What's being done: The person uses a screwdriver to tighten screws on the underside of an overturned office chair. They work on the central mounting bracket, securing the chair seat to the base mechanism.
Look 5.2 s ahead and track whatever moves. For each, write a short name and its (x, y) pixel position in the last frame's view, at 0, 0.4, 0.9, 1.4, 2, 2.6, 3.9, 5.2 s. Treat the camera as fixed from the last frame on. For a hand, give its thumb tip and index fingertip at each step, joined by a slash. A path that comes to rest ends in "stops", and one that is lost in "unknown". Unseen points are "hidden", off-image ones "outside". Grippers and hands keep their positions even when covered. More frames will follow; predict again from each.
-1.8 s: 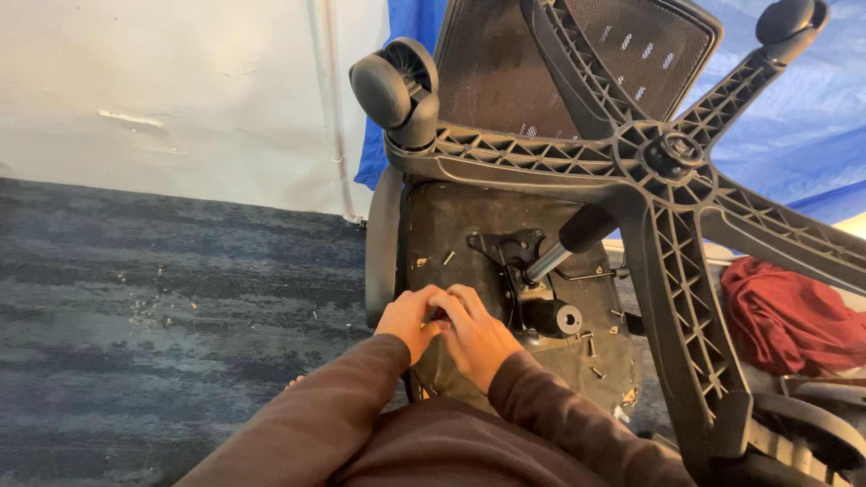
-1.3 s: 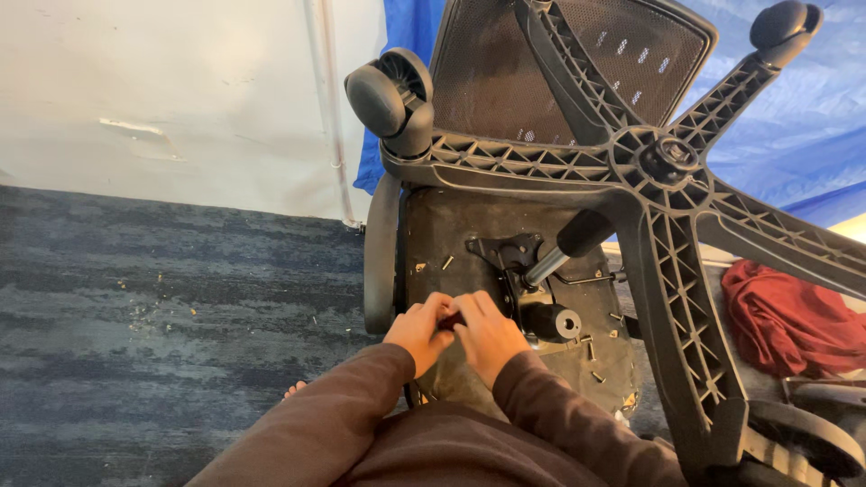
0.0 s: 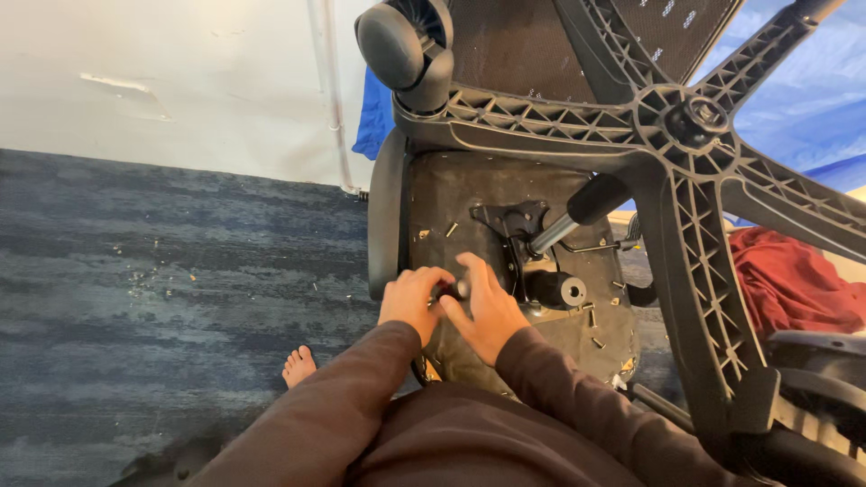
right hand: (447, 299)/(465, 259) (444, 294)/(468, 285) (442, 312)/(466, 293) (446, 299)/(462, 272) (448, 295)/(454, 276) (446, 305)/(452, 276) (439, 313)/(443, 280) (444, 305)/(439, 281)

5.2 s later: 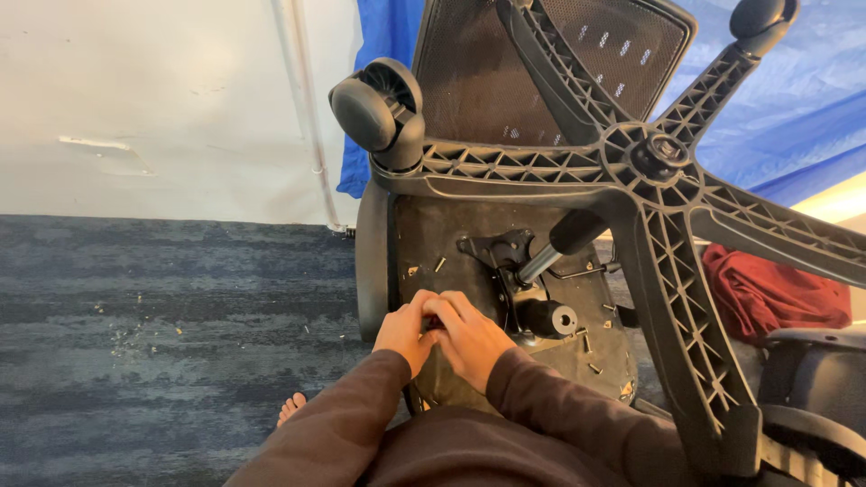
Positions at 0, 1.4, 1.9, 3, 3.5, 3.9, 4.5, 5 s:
screwdriver with dark red and black handle: (432, 321) (444, 314) (440, 324) (446, 324) (441, 324) (450, 322) (446, 319) (455, 318)
left hand: (439, 334)/(435, 302) (445, 341)/(444, 307) (440, 339)/(442, 313) (450, 333)/(452, 320) (449, 337)/(434, 319) (446, 343)/(444, 322) (447, 332)/(442, 313) (449, 337)/(449, 309)
right hand: (436, 336)/(429, 312) (439, 329)/(455, 310) (439, 334)/(451, 314) (446, 333)/(451, 312) (455, 334)/(440, 312) (439, 334)/(460, 315) (449, 329)/(442, 310) (447, 331)/(449, 310)

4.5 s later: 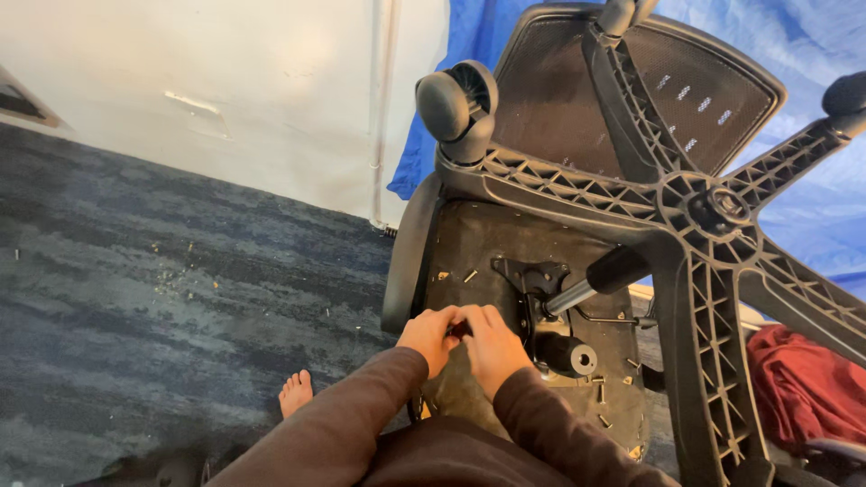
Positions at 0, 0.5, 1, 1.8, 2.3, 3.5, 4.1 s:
screwdriver with dark red and black handle: (460, 327) (469, 329) (478, 339) (470, 330) (464, 329) stops
left hand: (458, 341)/(457, 322) (459, 346)/(465, 320) (470, 362)/(468, 324) (463, 350)/(468, 324) stops
right hand: (461, 337)/(458, 317) (459, 338)/(465, 319) (465, 339)/(477, 325) (460, 336)/(473, 321) (455, 345)/(462, 318) stops

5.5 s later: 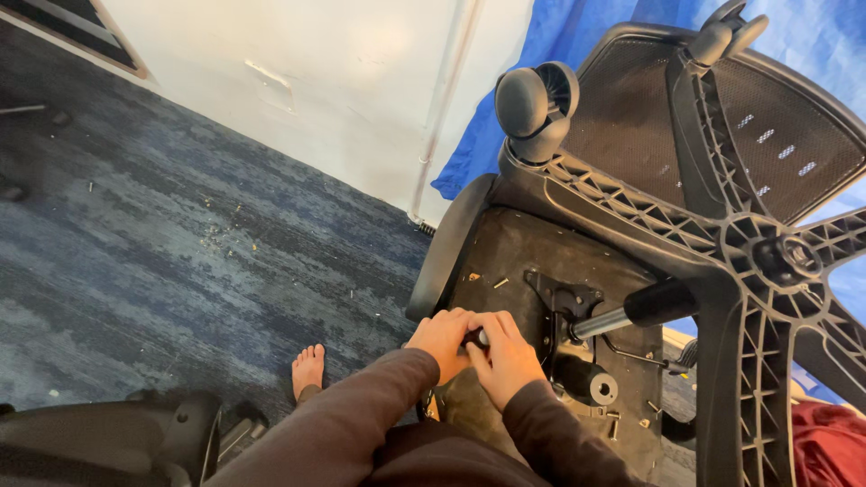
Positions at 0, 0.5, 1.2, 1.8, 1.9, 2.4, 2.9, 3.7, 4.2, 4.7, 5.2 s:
screwdriver with dark red and black handle: (476, 338) (478, 338) (477, 335) (477, 342) (475, 335) (475, 333) (485, 336) (481, 330) (478, 329) (463, 325) (467, 323)
left hand: (470, 354)/(475, 332) (470, 358)/(472, 333) (472, 348)/(476, 326) (469, 351)/(474, 329) (472, 348)/(473, 323) (475, 346)/(470, 322) (477, 356)/(481, 330) (470, 355)/(478, 329) (465, 351)/(471, 323) (461, 338)/(466, 310) (460, 354)/(465, 320)
right hand: (470, 346)/(473, 329) (468, 350)/(480, 330) (474, 344)/(474, 320) (465, 352)/(478, 328) (469, 352)/(475, 323) (476, 345)/(472, 319) (471, 342)/(490, 327) (478, 337)/(484, 317) (466, 336)/(483, 323) (462, 342)/(464, 309) (457, 337)/(476, 319)

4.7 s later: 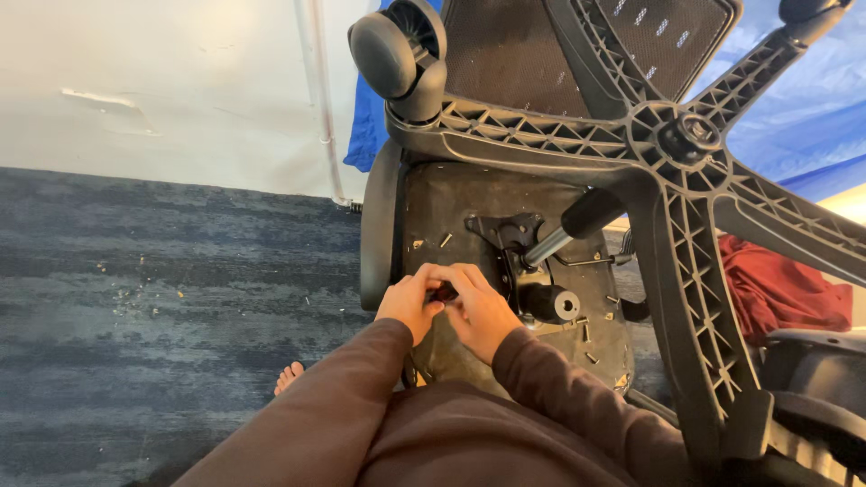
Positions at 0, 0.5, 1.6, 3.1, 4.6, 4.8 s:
left hand: (444, 304)/(438, 276) (449, 319)/(441, 286) (446, 323)/(441, 288) (429, 322)/(440, 291) (448, 319)/(445, 286) (438, 308)/(439, 287)
right hand: (450, 310)/(439, 279) (443, 306)/(453, 282) (439, 304)/(446, 288) (457, 298)/(460, 277) (439, 306)/(445, 287) (436, 314)/(451, 292)

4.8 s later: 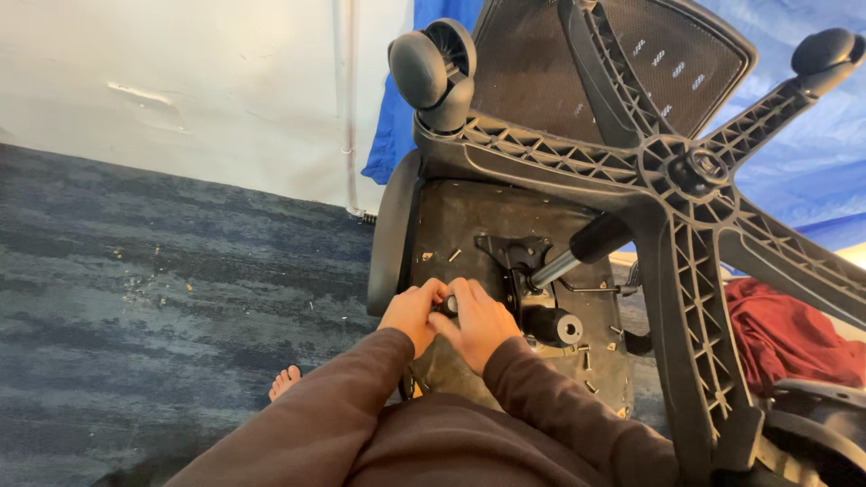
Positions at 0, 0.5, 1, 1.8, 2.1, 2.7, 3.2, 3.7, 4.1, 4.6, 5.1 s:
left hand: (440, 316)/(442, 295) (438, 319)/(447, 300) (449, 315)/(448, 291) (445, 321)/(453, 301) (452, 322)/(448, 297) (450, 322)/(453, 294) (451, 323)/(458, 302) (455, 322)/(453, 295) (446, 315)/(452, 302) (453, 333)/(460, 299) (443, 320)/(446, 292)
right hand: (436, 320)/(453, 300) (438, 322)/(458, 300) (445, 322)/(457, 294) (447, 323)/(460, 297) (456, 316)/(454, 293) (443, 313)/(461, 296) (449, 311)/(456, 296) (451, 314)/(456, 296) (453, 313)/(456, 292) (451, 314)/(462, 297) (445, 319)/(460, 285)

